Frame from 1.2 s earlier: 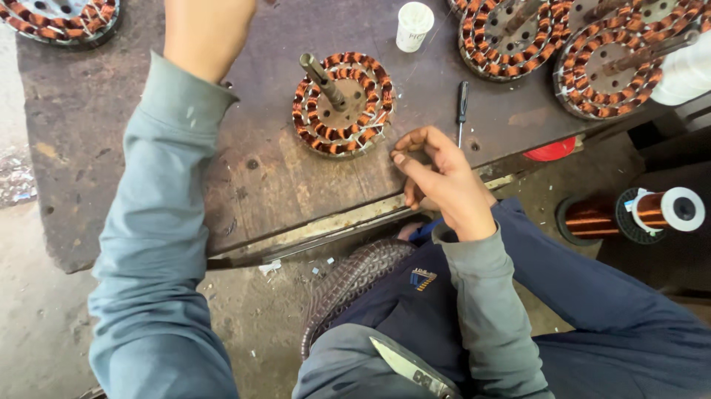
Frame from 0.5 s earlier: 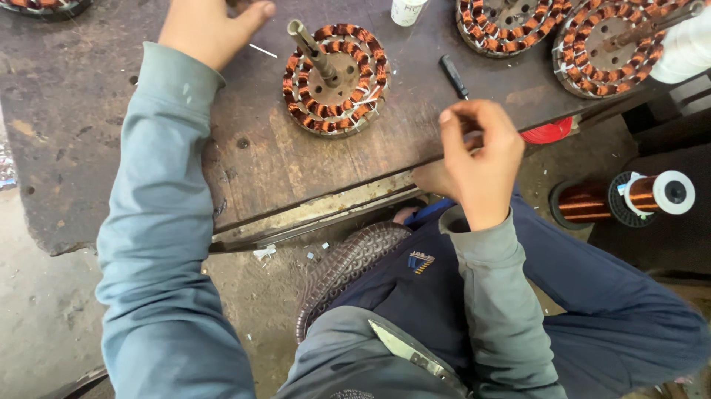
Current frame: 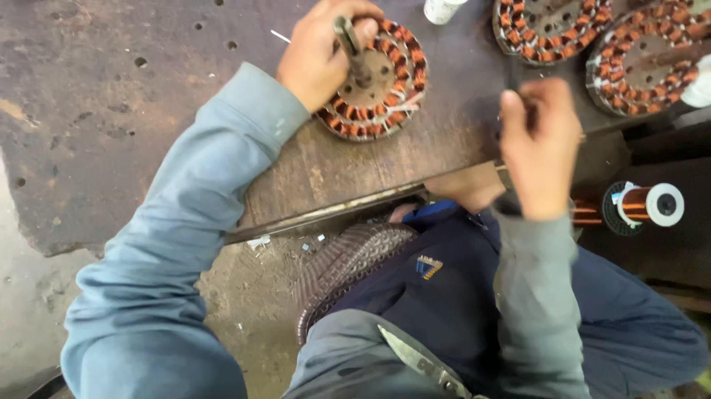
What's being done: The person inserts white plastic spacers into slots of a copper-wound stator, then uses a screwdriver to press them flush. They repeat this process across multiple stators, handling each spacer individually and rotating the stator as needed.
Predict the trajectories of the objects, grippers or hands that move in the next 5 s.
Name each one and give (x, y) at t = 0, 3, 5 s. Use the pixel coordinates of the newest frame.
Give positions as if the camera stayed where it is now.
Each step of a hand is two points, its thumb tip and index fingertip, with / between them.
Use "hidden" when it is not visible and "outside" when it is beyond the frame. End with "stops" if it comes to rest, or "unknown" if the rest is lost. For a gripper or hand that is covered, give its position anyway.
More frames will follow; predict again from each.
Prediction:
black-handled screwdriver: (512, 86) (401, 195) (417, 160)
right hand: (505, 92)/(522, 93) (383, 169)/(394, 165) (399, 145)/(412, 135)

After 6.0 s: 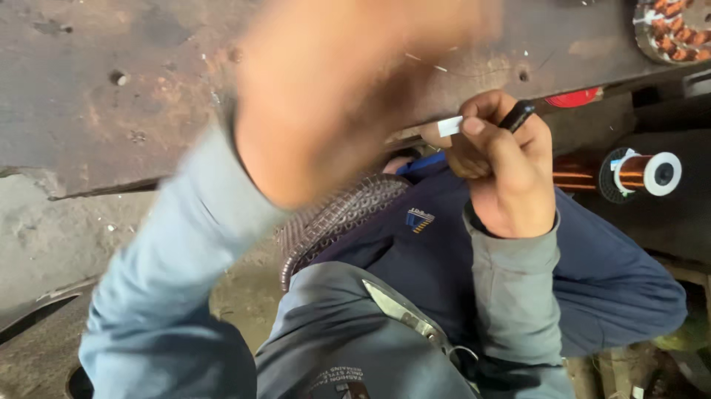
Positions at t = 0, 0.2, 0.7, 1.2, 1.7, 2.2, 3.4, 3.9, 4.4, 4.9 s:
black-handled screwdriver: (512, 120) (507, 130) (529, 13) outside stops
small white plastic spacer: (450, 126) (449, 154) (453, 165) (456, 174) (440, 194) (443, 185) (437, 189) (435, 186) (431, 185) (442, 188)
right hand: (475, 127)/(471, 127) (473, 141)/(463, 143) (520, 22)/outside (471, 192)/(463, 168) (444, 197)/(443, 187) (446, 190)/(446, 182) (445, 194)/(438, 186) (441, 195)/(436, 185) (436, 193)/(433, 186) (443, 188)/(443, 185)

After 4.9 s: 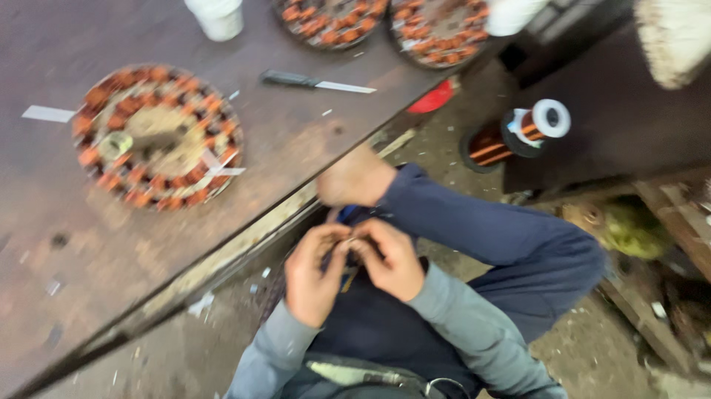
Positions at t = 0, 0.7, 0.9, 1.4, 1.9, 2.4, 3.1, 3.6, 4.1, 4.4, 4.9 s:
small white plastic spacer: (358, 240) (373, 238) (372, 237) (371, 238) (366, 238) (348, 204) (218, 161) (217, 190) (211, 201) (211, 193) hidden
left hand: (345, 244)/(343, 229) (299, 240)/(289, 229) (273, 209)/(260, 191) (254, 199)/(246, 187) (263, 200)/(237, 162) (241, 175)/(202, 144) (208, 157)/(195, 152) (200, 191)/(189, 183) (158, 218)/(142, 210) (158, 231)/(143, 229) (190, 234)/(181, 230)
right hand: (357, 241)/(356, 239) (378, 241)/(381, 237) (377, 242)/(381, 237) (375, 244)/(378, 237) (371, 244)/(374, 239) (356, 208)/(361, 200) (231, 169)/(235, 160) (230, 192)/(224, 179) (227, 198)/(219, 181) (234, 192)/(223, 180) (229, 203)/(209, 190)

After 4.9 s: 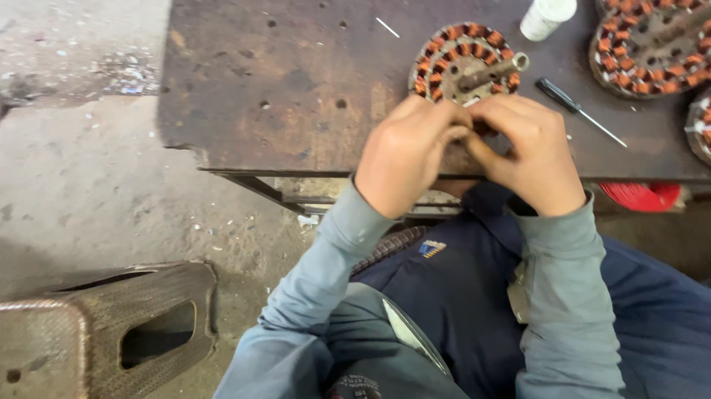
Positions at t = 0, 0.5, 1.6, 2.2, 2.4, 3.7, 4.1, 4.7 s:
left hand: (460, 129)/(462, 121) (437, 142)/(439, 116) (451, 145)/(443, 132) (444, 153)/(454, 128) (441, 152)/(451, 131) (435, 138)/(442, 112) (440, 139)/(445, 115) (452, 135)/(455, 114)
right hand: (470, 136)/(472, 116) (464, 133)/(460, 115) (454, 139)/(462, 137) (472, 141)/(480, 135) (470, 143)/(480, 140) (462, 136)/(470, 133) (461, 137)/(473, 139) (477, 132)/(487, 136)

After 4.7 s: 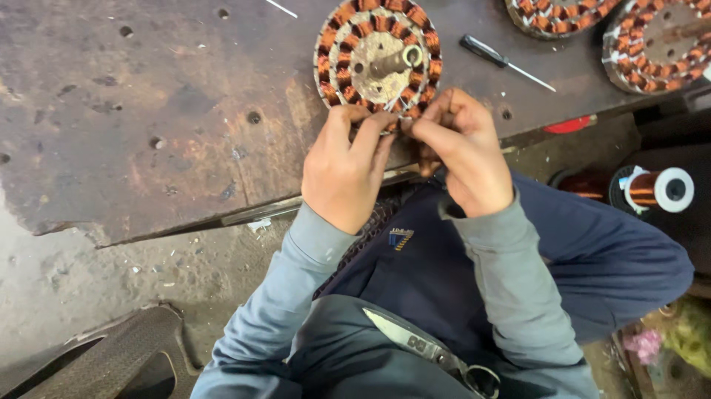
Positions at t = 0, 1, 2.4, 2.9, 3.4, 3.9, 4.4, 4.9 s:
left hand: (390, 136)/(388, 115) (380, 142)/(379, 123) (394, 132)/(384, 111) (398, 127)/(400, 112) (388, 126)/(387, 110) (386, 129)/(387, 118) (368, 120)/(370, 105) (350, 113)/(342, 93)
right hand: (415, 123)/(426, 125) (397, 119)/(413, 120) (419, 122)/(448, 94) (405, 123)/(446, 94) (390, 117)/(444, 92) (395, 119)/(442, 88) (416, 125)/(438, 91) (413, 135)/(426, 128)

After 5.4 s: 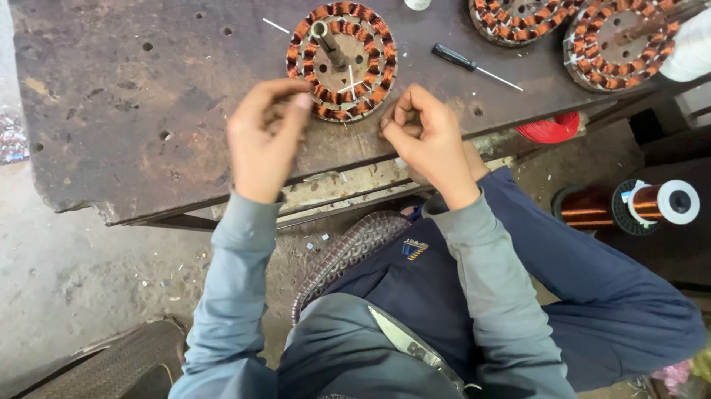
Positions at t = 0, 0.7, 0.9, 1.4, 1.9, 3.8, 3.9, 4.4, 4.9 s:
copper-wound stator with shaft: (341, 62) (341, 62) (341, 62) (339, 51) (328, 49) (373, 88) (368, 89) (363, 74) (334, 48)
black-handled screwdriver: (473, 65) (479, 76) (479, 82) (518, 52) (406, 81) hidden hidden (434, 91) (360, 149)
left hand: (304, 100)/(304, 85) (284, 45)/(303, 32) (333, 8)/outside (358, 9)/(353, 1) (349, 9)/outside (376, 49)/(364, 41) (369, 47)/(356, 39) (379, 31)/(372, 15) (356, 9)/outside
right hand: (388, 124)/(404, 122) (480, 88)/(483, 66) (480, 89)/(485, 62) (510, 66)/(521, 38) (393, 80)/(423, 74) (368, 135)/(378, 115) (374, 146)/(378, 125) (405, 100)/(409, 95) (370, 132)/(367, 133)

